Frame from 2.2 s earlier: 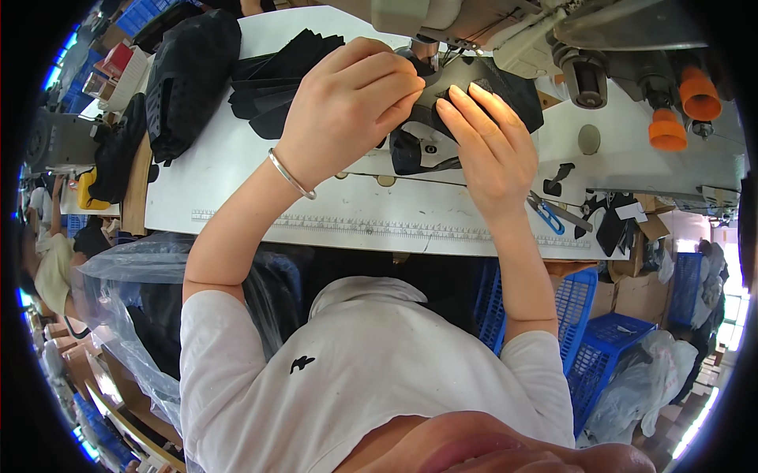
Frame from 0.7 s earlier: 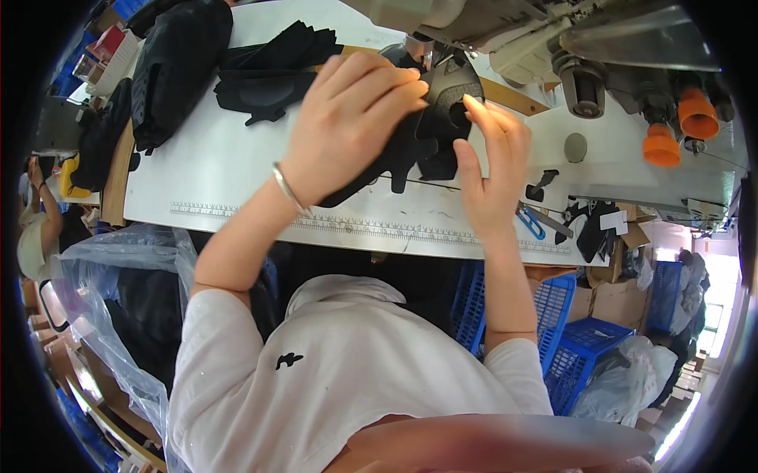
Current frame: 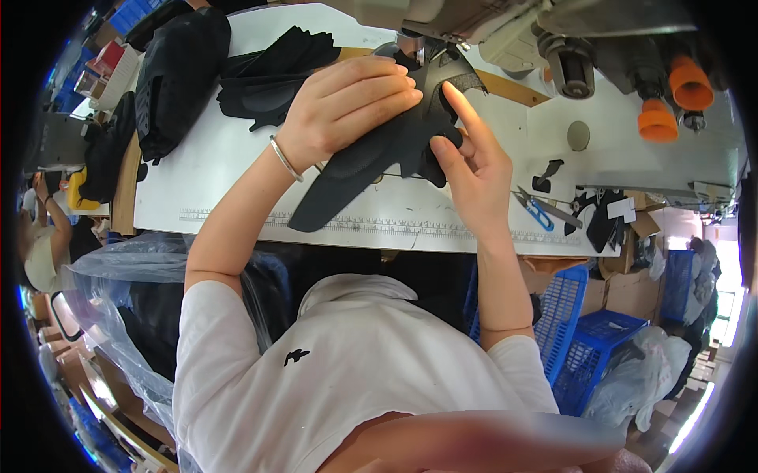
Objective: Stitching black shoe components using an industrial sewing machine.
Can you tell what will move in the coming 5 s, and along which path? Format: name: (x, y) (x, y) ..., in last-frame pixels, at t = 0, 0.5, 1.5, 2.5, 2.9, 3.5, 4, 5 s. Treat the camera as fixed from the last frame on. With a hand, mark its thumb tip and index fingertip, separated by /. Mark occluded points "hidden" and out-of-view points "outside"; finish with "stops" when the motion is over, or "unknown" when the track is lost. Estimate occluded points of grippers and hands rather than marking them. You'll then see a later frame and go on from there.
black shoe upper with mesh panel: (412, 130) (418, 130) (421, 133) (417, 123) (417, 117) (427, 84) (425, 78) (427, 76)
left hand: (386, 109)/(412, 89) (396, 115)/(418, 91) (389, 120)/(409, 107) (396, 110)/(416, 90) (383, 109)/(414, 80) (408, 125)/(426, 106) (410, 116)/(418, 104) (415, 109)/(428, 93)
right hand: (427, 144)/(440, 90) (445, 141)/(452, 85) (437, 153)/(448, 98) (447, 123)/(454, 79) (445, 116)/(451, 70) (439, 125)/(453, 83) (443, 126)/(450, 97) (440, 120)/(456, 95)

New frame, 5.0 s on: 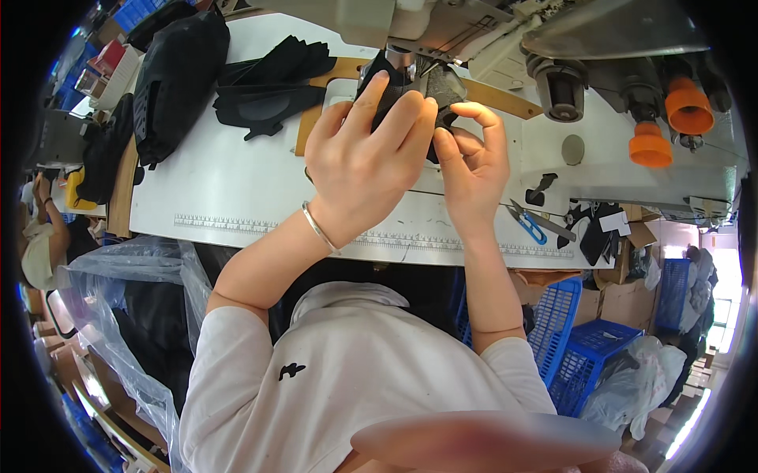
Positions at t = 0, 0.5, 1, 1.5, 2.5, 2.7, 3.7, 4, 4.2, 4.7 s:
black shoe upper with mesh panel: (419, 90) (415, 88) (412, 86) (415, 87) (413, 86) (413, 84) (397, 91) (390, 83) (393, 79) (402, 84)
left hand: (406, 123)/(420, 108) (409, 121)/(416, 111) (412, 119)/(419, 109) (410, 118)/(417, 103) (412, 117)/(418, 108) (412, 117)/(419, 107) (417, 114)/(418, 105) (409, 118)/(407, 105) (406, 121)/(401, 104) (409, 117)/(401, 95)
right hand: (432, 134)/(449, 109) (433, 136)/(445, 102) (439, 133)/(450, 100) (435, 128)/(445, 100) (437, 125)/(457, 92) (434, 125)/(446, 94) (468, 60)/(475, 49) (469, 85)/(479, 56) (471, 92)/(479, 63) (478, 101)/(485, 69)

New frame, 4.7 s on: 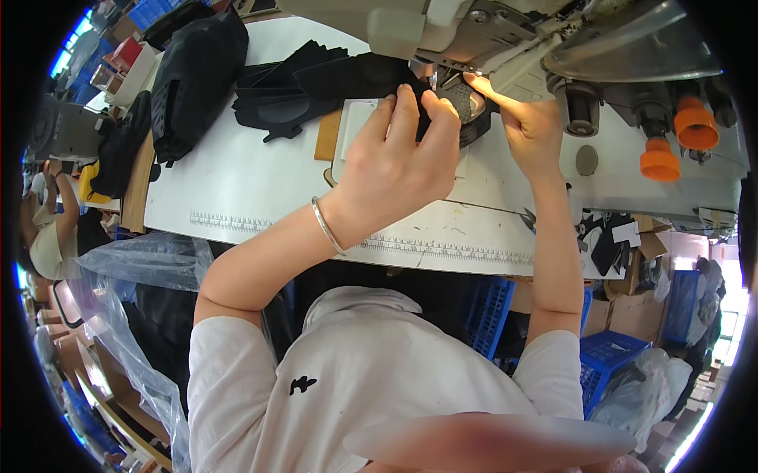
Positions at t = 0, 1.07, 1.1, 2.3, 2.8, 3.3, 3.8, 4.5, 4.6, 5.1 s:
black shoe upper with mesh panel: (422, 92) (447, 127) (447, 127) (437, 124) (421, 125) (420, 123) (416, 123) (434, 125) stops
left hand: (430, 126)/(422, 104) (404, 122)/(428, 101) (405, 125)/(427, 103) (398, 114)/(421, 95) (382, 99)/(416, 87) (387, 98)/(408, 85) (379, 93)/(399, 75) (406, 121)/(415, 103) (404, 124)/(415, 104) (397, 126)/(416, 106)
right hand: (495, 111)/(502, 80) (503, 145)/(468, 103) (503, 145)/(468, 102) (479, 171)/(468, 121) (475, 165)/(469, 115) (473, 157)/(471, 110) (496, 133)/(471, 89) (488, 93)/(491, 81) stops

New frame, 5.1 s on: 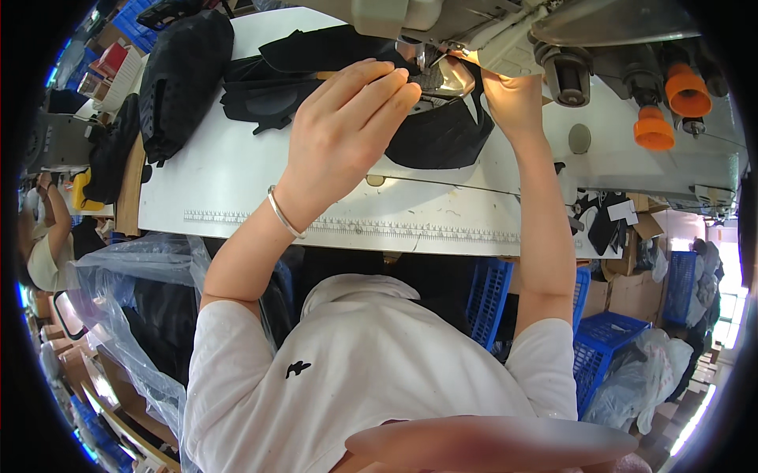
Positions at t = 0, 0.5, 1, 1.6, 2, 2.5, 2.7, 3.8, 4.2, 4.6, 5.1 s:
black shoe upper with mesh panel: (426, 109) (426, 110) (422, 111) (409, 118) (422, 101) (431, 110) (431, 110) (427, 102) (426, 100) (423, 119) (421, 123)
left hand: (387, 109)/(406, 88) (390, 103)/(409, 86) (383, 100)/(409, 85) (285, 21)/(290, 4) (373, 117)/(406, 90) (403, 124)/(424, 103) (402, 125)/(422, 103) (409, 101)/(417, 79) (404, 90)/(410, 70) (403, 127)/(424, 98) (402, 117)/(423, 104)
right hand: (477, 73)/(482, 63) (472, 68)/(480, 61) (475, 68)/(481, 69) (452, 113)/(443, 90) (430, 117)/(438, 67) (453, 113)/(448, 84) (452, 114)/(447, 81) (452, 87)/(454, 60) (442, 110)/(441, 85) (434, 123)/(440, 86) (432, 127)/(439, 85)

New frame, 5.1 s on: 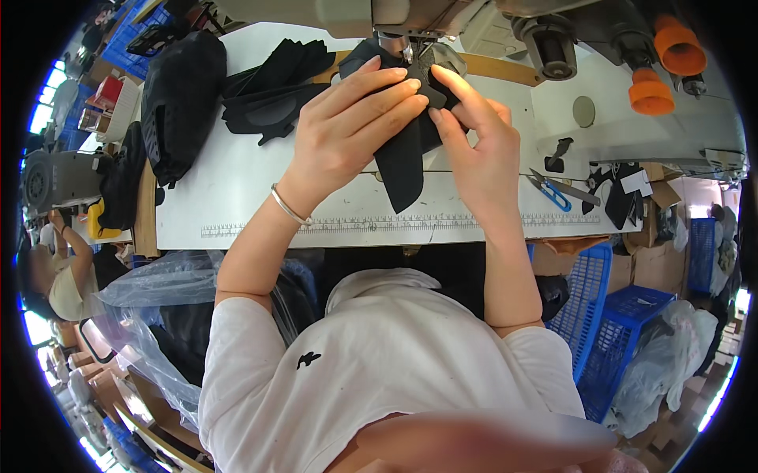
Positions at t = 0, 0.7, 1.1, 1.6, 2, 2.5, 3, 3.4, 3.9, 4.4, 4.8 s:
black shoe upper with mesh panel: (417, 114) (418, 115) (419, 111) (425, 95) (419, 99) (413, 94) (412, 97) (419, 98) (424, 97) (421, 96) (417, 99)
left hand: (398, 110)/(416, 95) (403, 117)/(416, 100) (402, 120)/(419, 91) (415, 119)/(424, 100) (402, 112)/(414, 94) (394, 103)/(404, 78) (392, 106)/(408, 79) (392, 116)/(411, 91) (394, 108)/(408, 95) (394, 105)/(408, 92) (388, 99)/(405, 86)
right hand: (429, 116)/(430, 74) (432, 117)/(429, 72) (435, 114)/(432, 72) (443, 111)/(437, 70) (429, 109)/(431, 69) (425, 111)/(436, 65) (422, 112)/(432, 67) (426, 111)/(435, 65) (442, 96)/(436, 70) stops

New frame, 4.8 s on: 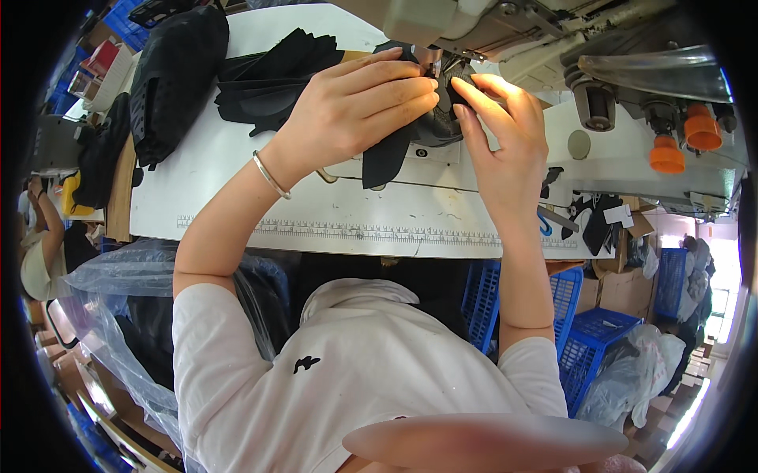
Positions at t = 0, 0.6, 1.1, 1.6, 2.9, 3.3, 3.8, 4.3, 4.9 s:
black shoe upper with mesh panel: (431, 114) (426, 112) (440, 108) (443, 106) (431, 94) (435, 95) (443, 111) (433, 113) (429, 119)
left hand: (402, 109)/(423, 99) (393, 112)/(425, 88) (407, 110)/(427, 85) (411, 114)/(428, 101) (428, 130)/(434, 108) (422, 124)/(431, 101) (416, 117)/(429, 94) (397, 108)/(424, 84) (396, 91)/(416, 81)
right hand: (456, 109)/(455, 82) (452, 108)/(454, 81) (450, 128)/(462, 109) (415, 137)/(422, 135) (459, 111)/(462, 81) (462, 104)/(461, 82) (464, 103)/(462, 82) (462, 106)/(460, 83) (462, 97)/(460, 76)

